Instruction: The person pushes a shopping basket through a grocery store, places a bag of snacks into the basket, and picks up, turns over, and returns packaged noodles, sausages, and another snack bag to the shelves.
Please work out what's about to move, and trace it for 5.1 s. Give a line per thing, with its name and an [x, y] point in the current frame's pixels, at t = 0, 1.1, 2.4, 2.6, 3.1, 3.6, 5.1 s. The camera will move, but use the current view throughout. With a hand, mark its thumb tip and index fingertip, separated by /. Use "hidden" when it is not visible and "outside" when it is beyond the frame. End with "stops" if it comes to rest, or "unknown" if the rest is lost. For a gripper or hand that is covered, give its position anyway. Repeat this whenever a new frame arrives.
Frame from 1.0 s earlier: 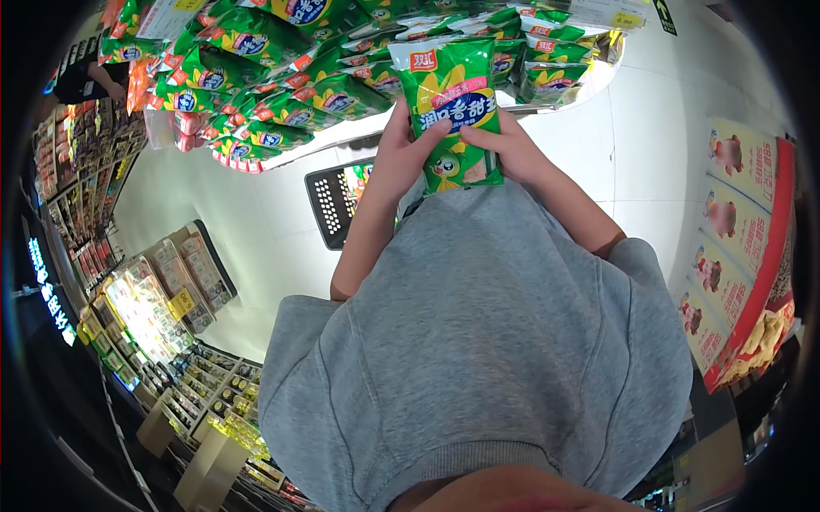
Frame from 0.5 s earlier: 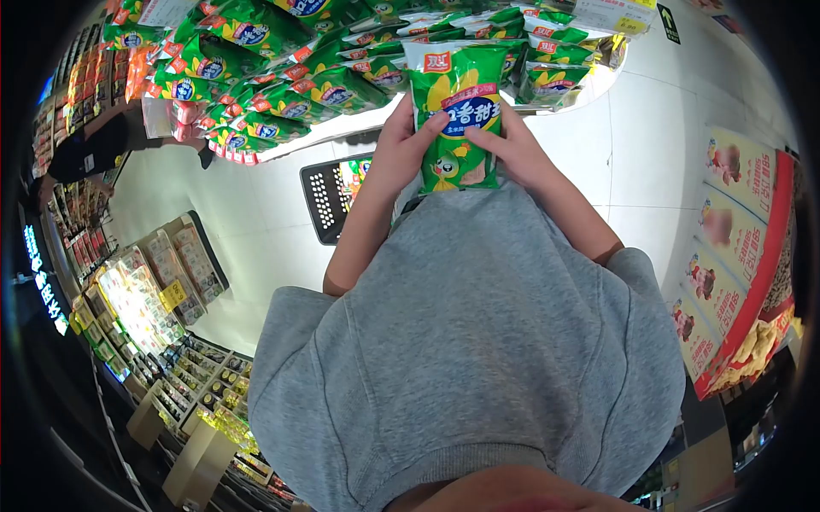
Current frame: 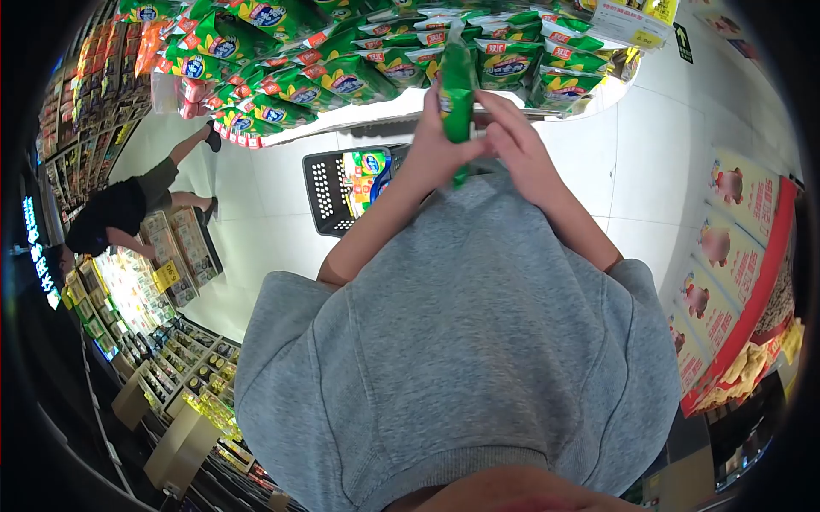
green bag of corn sausages: [456, 100] [470, 111] [495, 113] [494, 114] [494, 115] [500, 118] [503, 110]
left hand: [493, 139]/[460, 83] [448, 105]/[476, 98] [496, 116]/[493, 90] [498, 119]/[495, 93] [497, 125]/[492, 94] [501, 128]/[493, 96] [500, 132]/[493, 100]
right hand: [482, 128]/[475, 96] [497, 137]/[508, 94] [498, 132]/[511, 88] [500, 132]/[509, 90] [498, 135]/[508, 92] [500, 138]/[513, 94] [503, 132]/[518, 96]

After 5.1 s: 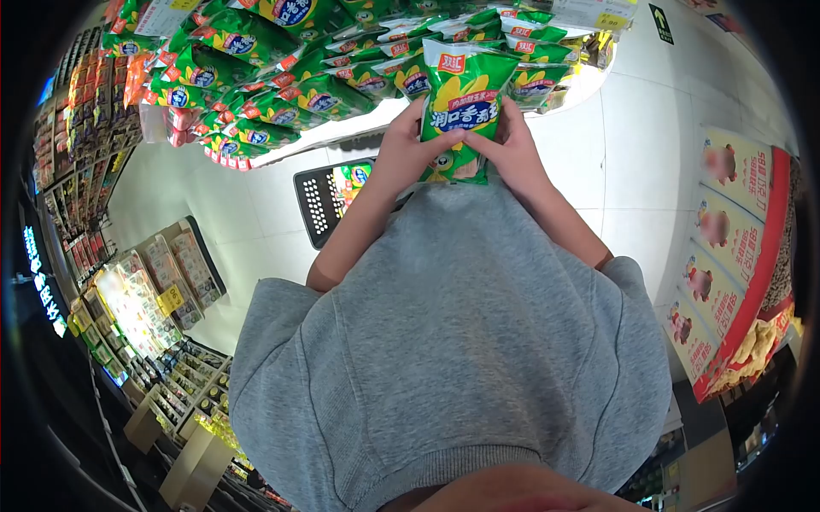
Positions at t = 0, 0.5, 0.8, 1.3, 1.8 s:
green bag of corn sausages: [463, 111] [451, 116] [443, 119] [471, 93] [470, 81]
left hand: [461, 134]/[453, 103] [457, 135]/[438, 101] [449, 134]/[434, 98] [461, 113]/[448, 83] [452, 106]/[425, 72]
right hand: [465, 133]/[479, 96] [462, 137]/[462, 102] [460, 137]/[462, 99] [490, 100]/[497, 86] [500, 85]/[507, 63]

